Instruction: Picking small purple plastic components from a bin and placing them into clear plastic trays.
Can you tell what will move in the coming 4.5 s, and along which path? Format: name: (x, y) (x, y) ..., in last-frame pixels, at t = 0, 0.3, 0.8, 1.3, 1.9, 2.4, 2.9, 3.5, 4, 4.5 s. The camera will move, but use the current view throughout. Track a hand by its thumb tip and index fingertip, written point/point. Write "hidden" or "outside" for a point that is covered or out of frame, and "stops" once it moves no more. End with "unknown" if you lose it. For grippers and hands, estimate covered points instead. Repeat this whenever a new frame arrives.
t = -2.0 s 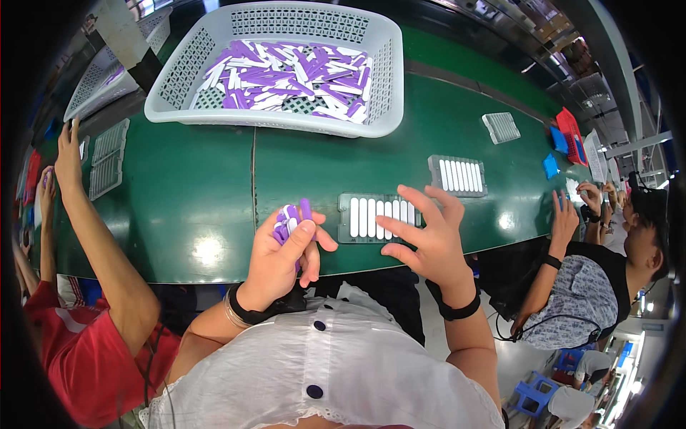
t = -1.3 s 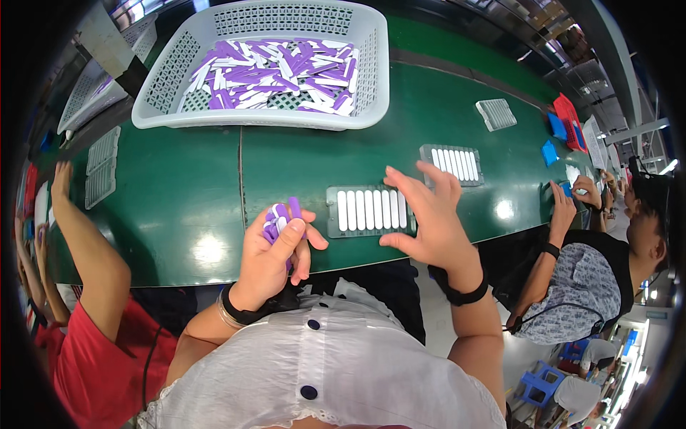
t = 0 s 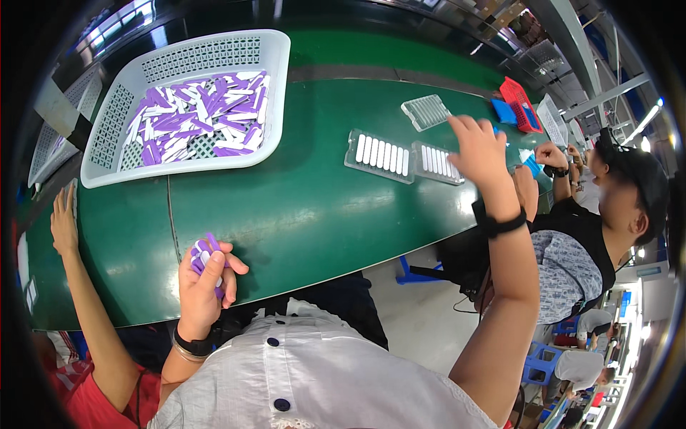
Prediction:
bunch of purple and white plastic pieces: (207, 256) (209, 259) (250, 260) (273, 272) (280, 272) (283, 277) (281, 283) (280, 278) (271, 295) (270, 296)
clear plastic tray: (427, 112) (420, 115) (316, 224) (250, 261) stops
purple and white plastic piece: hidden hidden hidden (253, 283) (299, 252) (280, 273) (280, 273) (280, 273) hidden hidden
purple and white plastic piece: hidden hidden hidden hidden hidden hidden (292, 280) (303, 256) (299, 247) (299, 247)
purple and white plastic piece: hidden hidden hidden hidden hidden hidden hidden hidden (297, 291) (283, 287)
left hand: (213, 251)/(225, 246) (218, 255)/(229, 250) (265, 266)/(272, 264) (286, 279)/(291, 278) (294, 270)/(312, 275) (297, 284)/(313, 283) (286, 289)/(299, 283) (288, 287)/(304, 277) (287, 301)/(307, 297) (292, 301)/(295, 300)
right hand: (454, 154)/(448, 117) (439, 122)/(418, 96) (350, 243)/(338, 190) (305, 265)/(295, 243) (330, 227)/(331, 217) (324, 243)/(322, 222) (305, 275)/(305, 265) (317, 269)/(309, 251) (307, 281)/(306, 277) (294, 295)/(286, 275)

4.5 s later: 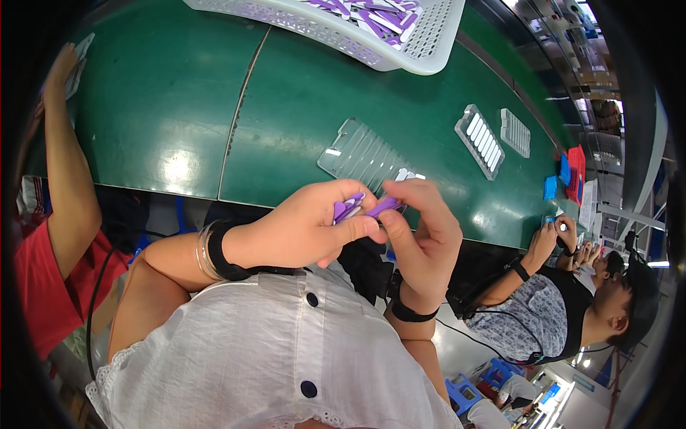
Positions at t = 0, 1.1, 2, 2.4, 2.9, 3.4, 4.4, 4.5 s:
bunch of purple and white plastic pieces: (347, 208) (352, 176) (348, 167) (353, 178) (337, 167) (335, 174) stops
purple and white plastic piece: (383, 206) (396, 169) (386, 160) stops
purple and white plastic piece: hidden hidden (369, 167) (381, 185) hidden hidden hidden hidden
purple and white plastic piece: hidden hidden hidden hidden hidden (380, 178) (381, 155) (381, 155)
left hand: (374, 224)/(371, 224) (365, 189)/(368, 183) (357, 175)/(361, 163) (364, 187)/(368, 177) (350, 176)/(351, 170) (353, 181)/(354, 181) (352, 179)/(345, 181) (353, 179)/(346, 181)
right hand: (379, 218)/(386, 194) (389, 192)/(394, 189) (396, 179)/(401, 175) (389, 188)/(393, 173) (383, 184)/(381, 176) (382, 180)/(389, 172) (375, 208)/(389, 177) (375, 208)/(390, 176)

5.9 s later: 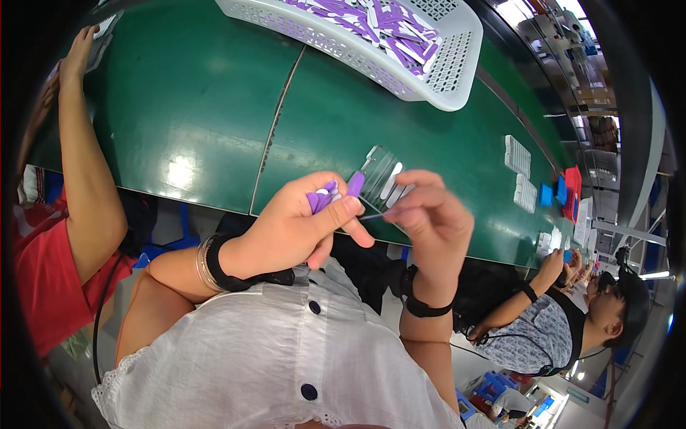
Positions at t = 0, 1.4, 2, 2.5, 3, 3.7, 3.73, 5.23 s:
bunch of purple and white plastic pieces: (332, 194) (338, 215) (297, 179) (296, 180) (296, 179) (299, 176) (298, 176) (329, 169)
clear plastic tray: (525, 193) (525, 193) (525, 193) (525, 193) (525, 193) (525, 193) (525, 193) (504, 205)
purple and white plastic piece: (374, 216) (383, 180) (383, 180) (383, 180) (383, 180) (383, 180) (383, 180) hidden
purple and white plastic piece: (355, 184) (373, 217) (372, 195) (371, 177) (371, 177) (371, 177) (371, 177) hidden
left hand: (355, 201)/(350, 211) (367, 229)/(355, 233) (335, 173)/(341, 200) (335, 178)/(339, 202) (336, 180)/(338, 201) (335, 179)/(336, 198) (335, 179)/(336, 197) (348, 149)/(366, 146)
right hand: (396, 206)/(400, 200) (375, 223)/(380, 207) (392, 184)/(414, 165) (387, 235)/(431, 185) (388, 238)/(415, 203) (378, 235)/(402, 203) (375, 231)/(400, 199) (493, 215)/(518, 188)

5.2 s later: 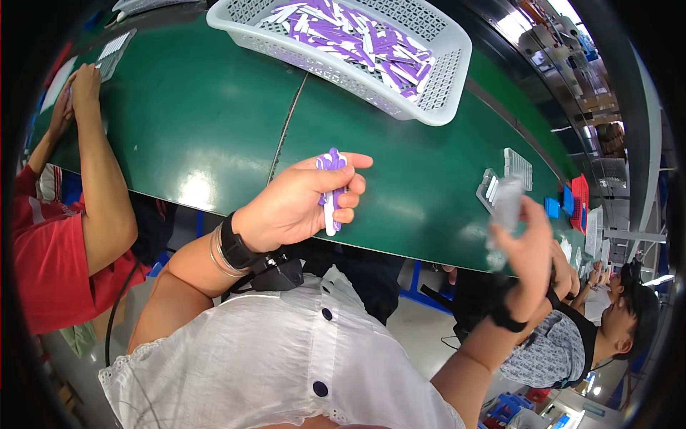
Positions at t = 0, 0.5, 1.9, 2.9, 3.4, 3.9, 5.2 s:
bunch of purple and white plastic pieces: (331, 184) (347, 195) (385, 231) (395, 228) (391, 225) (396, 228) (388, 220)
clear plastic tray: (505, 217) (400, 192) stops
purple and white plastic piece: hidden hidden hidden (415, 240) (429, 225) hidden (432, 209)
purple and white plastic piece: hidden hidden hidden hidden hidden (413, 229) (425, 207)
left hand: (347, 165)/(365, 163) (361, 171)/(389, 169) (398, 245)/(391, 237) (406, 239)/(407, 231) (406, 236)/(408, 234) (410, 238)/(411, 239) (403, 229)/(411, 228)
right hand: (495, 227)/(518, 200) (332, 249)/(373, 171) (400, 242)/(413, 229) (421, 241)/(425, 224) (445, 225)/(450, 222) (419, 232)/(432, 213) (424, 226)/(428, 212)

